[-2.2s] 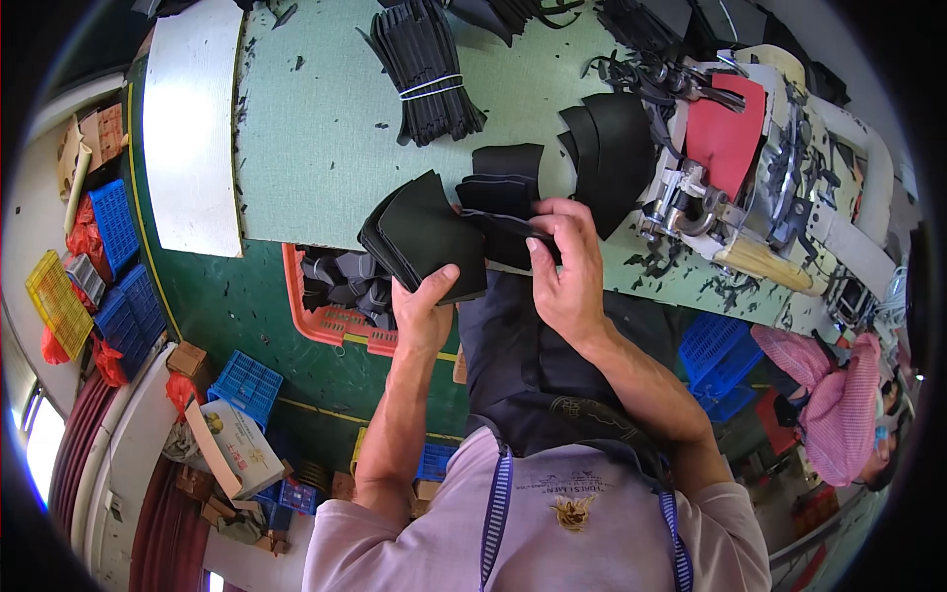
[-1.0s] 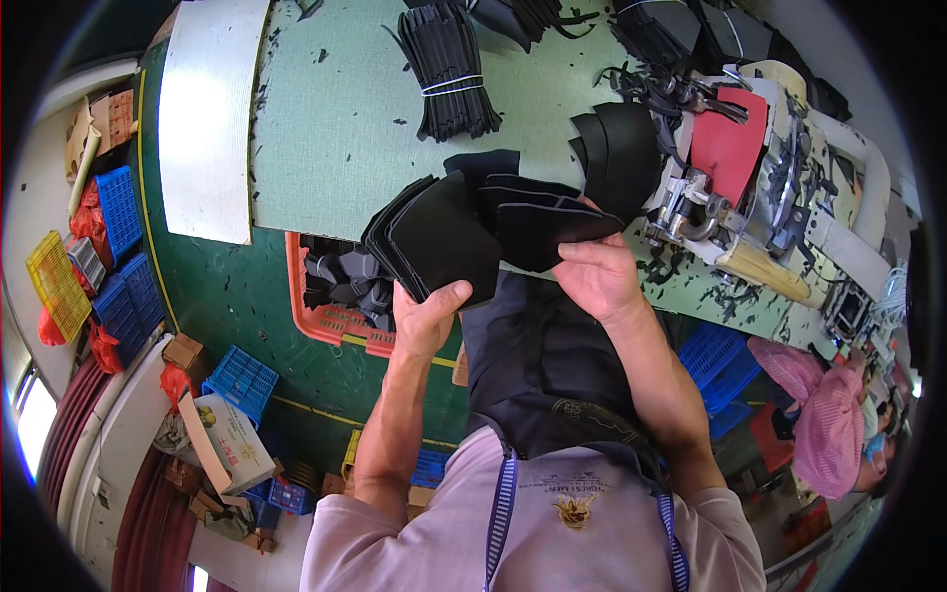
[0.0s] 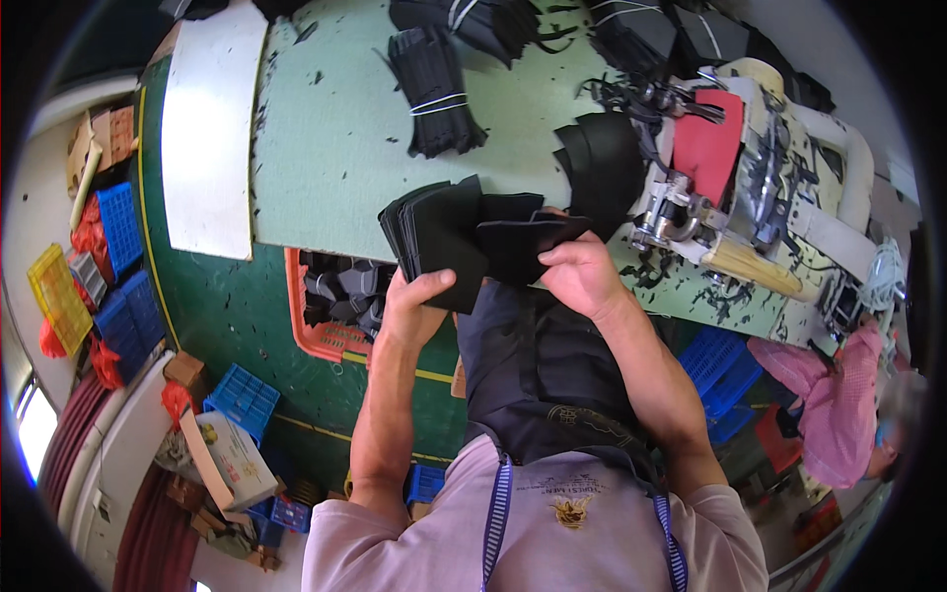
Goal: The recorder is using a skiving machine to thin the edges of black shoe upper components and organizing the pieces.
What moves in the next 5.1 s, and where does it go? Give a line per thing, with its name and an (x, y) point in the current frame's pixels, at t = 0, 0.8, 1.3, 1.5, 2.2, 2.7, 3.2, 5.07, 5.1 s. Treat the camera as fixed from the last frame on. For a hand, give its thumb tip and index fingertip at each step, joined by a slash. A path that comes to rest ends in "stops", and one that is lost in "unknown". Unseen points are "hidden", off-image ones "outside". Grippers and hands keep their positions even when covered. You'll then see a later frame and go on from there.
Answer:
stack of black shoe upper pieces: (436, 240) (409, 239) (416, 222) (430, 211) (571, 277) (464, 256) (453, 255) (470, 239) (468, 237)
small bunch of black shoe upper pieces: (528, 244) (515, 253) (616, 273) (682, 303) hidden hidden hidden hidden hidden
left hand: (443, 277)/(458, 241) (395, 267)/(431, 228) (409, 245)/(431, 216) (435, 242)/(428, 210) (529, 303)/(562, 264) (447, 284)/(458, 246) (477, 298)/(467, 261) (459, 262)/(463, 230) (457, 263)/(462, 230)
right hand: (550, 259)/(535, 217) (534, 267)/(527, 245) (630, 304)/(631, 234) (691, 339)/(704, 264) (859, 279)/(859, 264) (554, 244)/(576, 214) (470, 290)/(502, 250) (594, 199)/(619, 173) (563, 216)/(586, 183)

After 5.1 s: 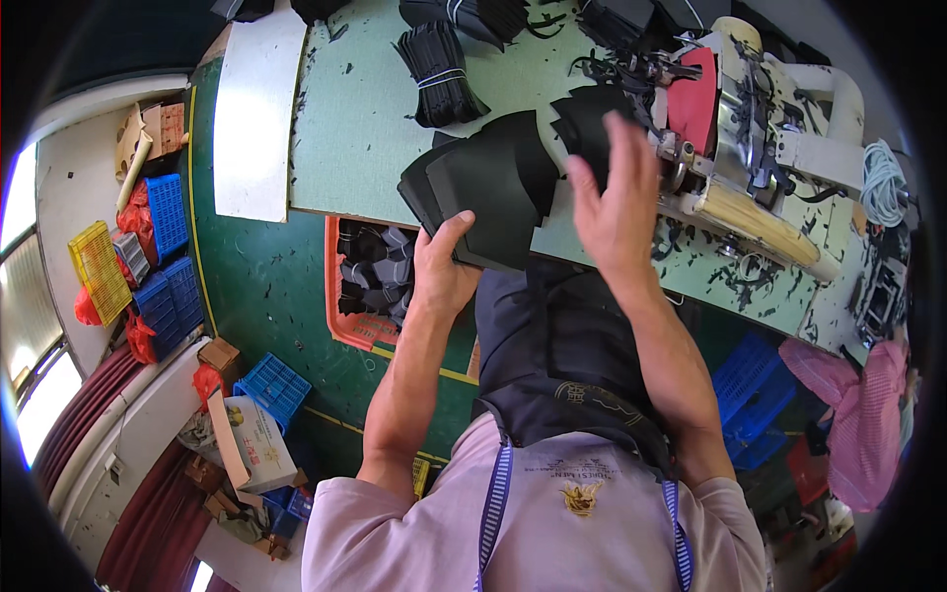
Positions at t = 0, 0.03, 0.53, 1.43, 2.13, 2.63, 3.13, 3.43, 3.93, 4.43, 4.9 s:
stack of black shoe upper pieces: (476, 195) (474, 194) (461, 207) (475, 202) (478, 196) (482, 195) (479, 198) (479, 196) (473, 190) (518, 164) hidden
pile of black shoe upper pieces: (518, 136) (518, 136) (518, 136) (518, 136) (518, 136) (518, 136) (518, 136) (518, 136) (518, 136) (518, 136) (484, 150)
left hand: (463, 214)/(472, 190) (462, 215)/(471, 190) (493, 239)/(478, 221) (453, 200)/(491, 198) (483, 227)/(475, 193) (482, 212)/(496, 198) (461, 199)/(468, 186) (460, 201)/(467, 189) (477, 215)/(471, 193) (535, 188)/(498, 158) (487, 185)/(437, 176)
right hand: (583, 150)/(605, 125) (558, 169)/(578, 139) (472, 224)/(492, 201) (504, 209)/(514, 195) (480, 220)/(499, 197) (530, 197)/(530, 189) (598, 136)/(615, 120) (514, 200)/(525, 187) (480, 216)/(501, 178) (588, 160)/(608, 134) (511, 195)/(522, 158)

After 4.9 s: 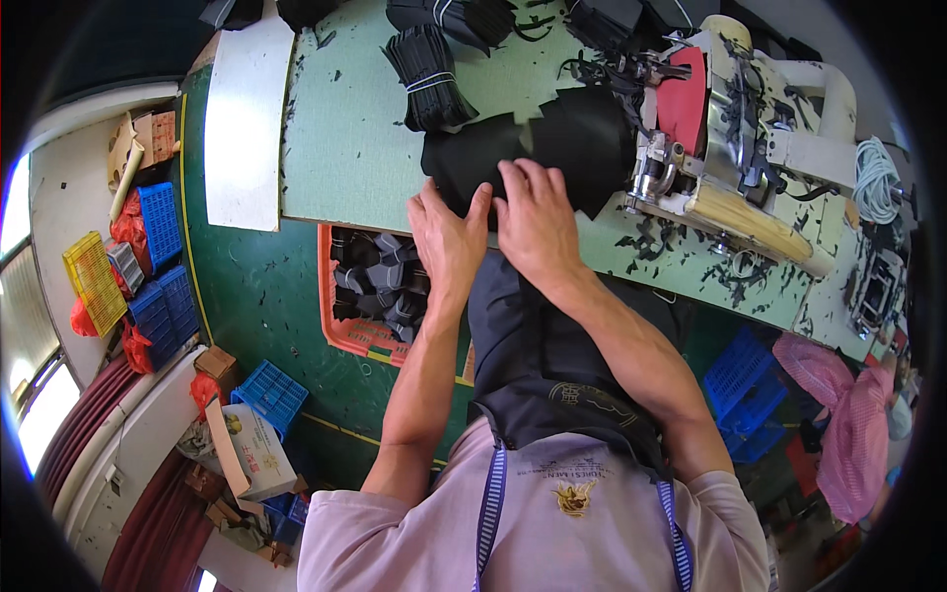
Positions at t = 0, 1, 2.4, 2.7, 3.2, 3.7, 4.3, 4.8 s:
pile of black shoe upper pieces: (473, 158) (498, 204) (795, 333) (749, 278) (756, 254) (767, 256) (784, 265) (780, 259)
left hand: (478, 190)/(428, 182) (493, 224)/(476, 186) (748, 263)/(741, 190) (691, 185)/(671, 152) (704, 160)/(681, 141) (706, 162)/(683, 141) (712, 168)/(694, 151) (708, 165)/(689, 137)
right hand: (501, 200)/(512, 163) (503, 230)/(518, 167) (717, 293)/(691, 248) (702, 255)/(689, 227) (724, 240)/(709, 219) (727, 248)/(719, 223) (730, 256)/(730, 232) (735, 259)/(733, 234)

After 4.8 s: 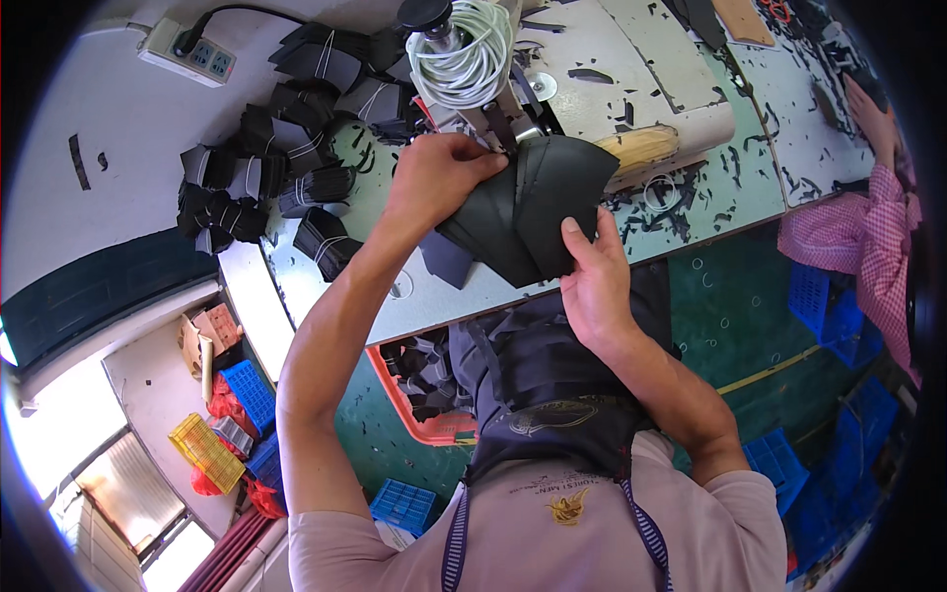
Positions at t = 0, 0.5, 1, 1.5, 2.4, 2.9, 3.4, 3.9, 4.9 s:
pile of black shoe upper pieces: (528, 207) (533, 208) (540, 204) (546, 211) (535, 402) (499, 227) (513, 214) (531, 202) (535, 192)
left hand: (491, 170)/(480, 156) (484, 175)/(479, 170) (487, 174)/(479, 158) (476, 178)/(471, 166) (498, 389)/(503, 353) (482, 190)/(471, 182) (480, 187)/(474, 184) (486, 180)/(477, 167) (486, 184)/(476, 174)
right hand: (570, 220)/(569, 196) (575, 222)/(573, 192) (580, 224)/(575, 192) (580, 235)/(576, 196) (551, 394)/(534, 354) (545, 214)/(542, 208) (570, 208)/(564, 196) (586, 202)/(591, 180) (598, 203)/(604, 185)

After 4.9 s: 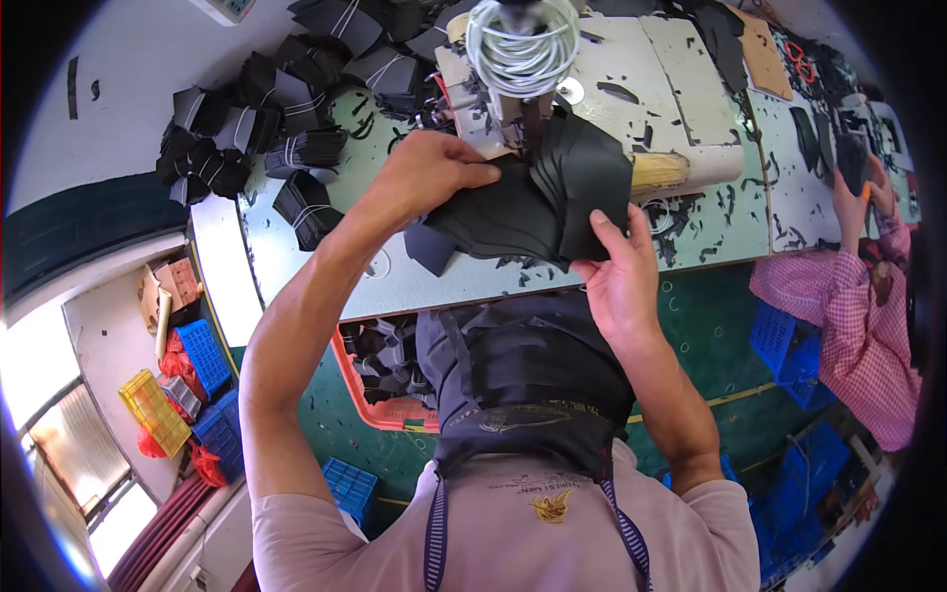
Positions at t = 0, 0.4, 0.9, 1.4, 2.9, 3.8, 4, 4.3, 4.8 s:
pile of black shoe upper pieces: (540, 192) (553, 189) (575, 183) (609, 195) (495, 195) (498, 202) (486, 207) stops
left hand: (493, 174)/(481, 163) (504, 171)/(490, 156) (508, 164)/(503, 153) (527, 204)/(523, 198) (500, 168)/(492, 168) (499, 161)/(486, 153) (493, 178)/(491, 164) (497, 167)/(486, 160) (499, 166)/(487, 158)
right hand: (603, 216)/(609, 198) (610, 214)/(616, 197) (628, 212)/(635, 196) (634, 233)/(641, 201) (591, 154)/(580, 112) (620, 171)/(599, 154) (608, 152)/(590, 130) (627, 168)/(602, 146) (634, 169)/(603, 147)

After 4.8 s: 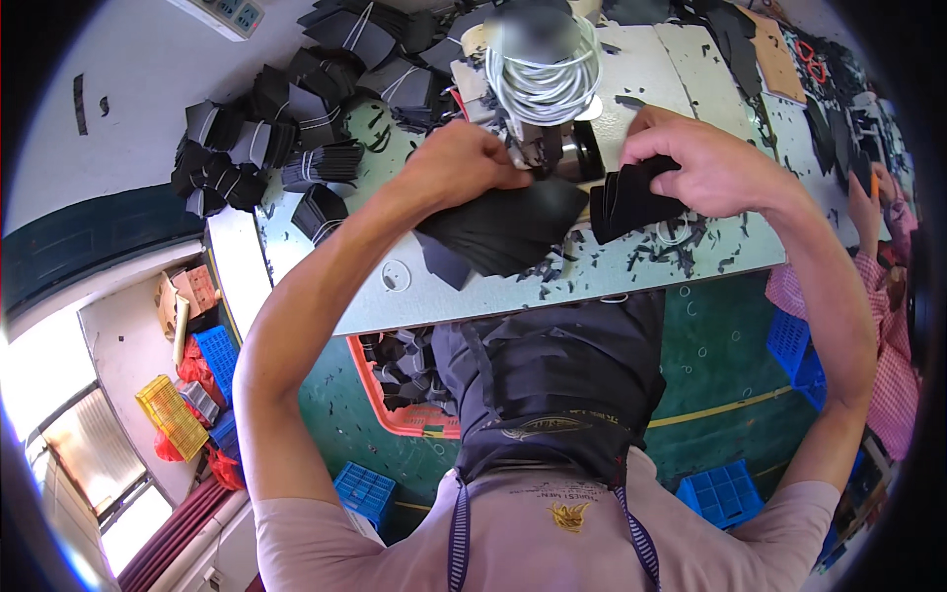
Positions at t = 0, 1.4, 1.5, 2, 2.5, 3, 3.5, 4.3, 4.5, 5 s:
pile of black shoe upper pieces: (511, 223) (539, 210) (564, 194) (611, 205) (675, 102) (671, 115) stops
pile of black shoe upper pieces: (445, 262) (445, 262) (445, 262) (445, 262) (454, 215) (444, 205) (440, 378) (481, 362) (506, 311) (529, 251)
left hand: (520, 182)/(507, 174) (510, 182)/(501, 178) (521, 183)/(518, 173) (521, 175)/(501, 176) (437, 234)/(418, 241) (468, 209)/(443, 199) (399, 344)/(449, 269) (502, 386)/(506, 275) (515, 313)/(523, 219) (507, 196)/(493, 181)
right hand: (653, 185)/(623, 162) (661, 179)/(624, 146) (637, 175)/(599, 142) (661, 192)/(621, 157) (697, 100)/(691, 58) (521, 328)/(515, 293) (516, 366)/(498, 320) (529, 377)/(501, 331) (542, 316)/(525, 270) (560, 245)/(546, 230)

